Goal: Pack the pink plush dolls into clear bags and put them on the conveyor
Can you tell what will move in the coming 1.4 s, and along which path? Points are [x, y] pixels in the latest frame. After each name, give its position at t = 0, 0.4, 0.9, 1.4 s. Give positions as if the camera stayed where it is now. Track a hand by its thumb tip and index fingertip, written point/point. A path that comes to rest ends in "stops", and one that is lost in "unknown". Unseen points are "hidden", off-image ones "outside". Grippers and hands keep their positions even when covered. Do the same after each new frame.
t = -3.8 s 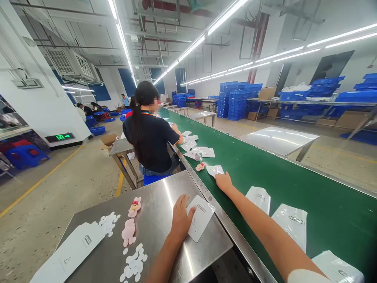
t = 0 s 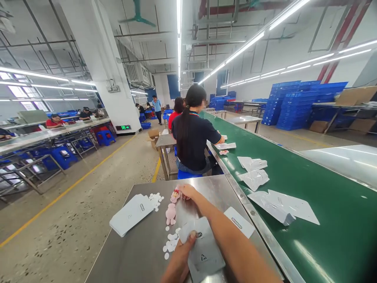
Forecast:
pink plush doll: [176, 195] [209, 199] hidden hidden
white plastic bag: [201, 248] [213, 230] outside hidden
left hand: [194, 230]/[198, 230] [220, 234]/[217, 230] [295, 280]/[291, 273] [251, 242]/[247, 223]
right hand: [177, 185]/[181, 193] [215, 188]/[216, 195] [283, 282]/[270, 277] outside

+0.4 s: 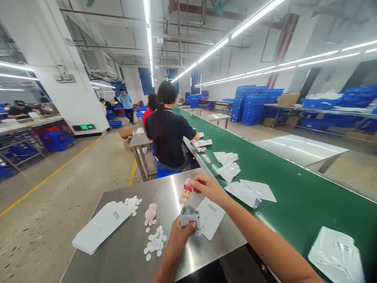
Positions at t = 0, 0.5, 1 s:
white plastic bag: [190, 219] [273, 249] outside
left hand: [198, 222]/[196, 219] [253, 241]/[252, 236] [224, 222]/[221, 207]
right hand: [191, 181]/[193, 187] [245, 245]/[237, 245] [320, 223]/[332, 232]

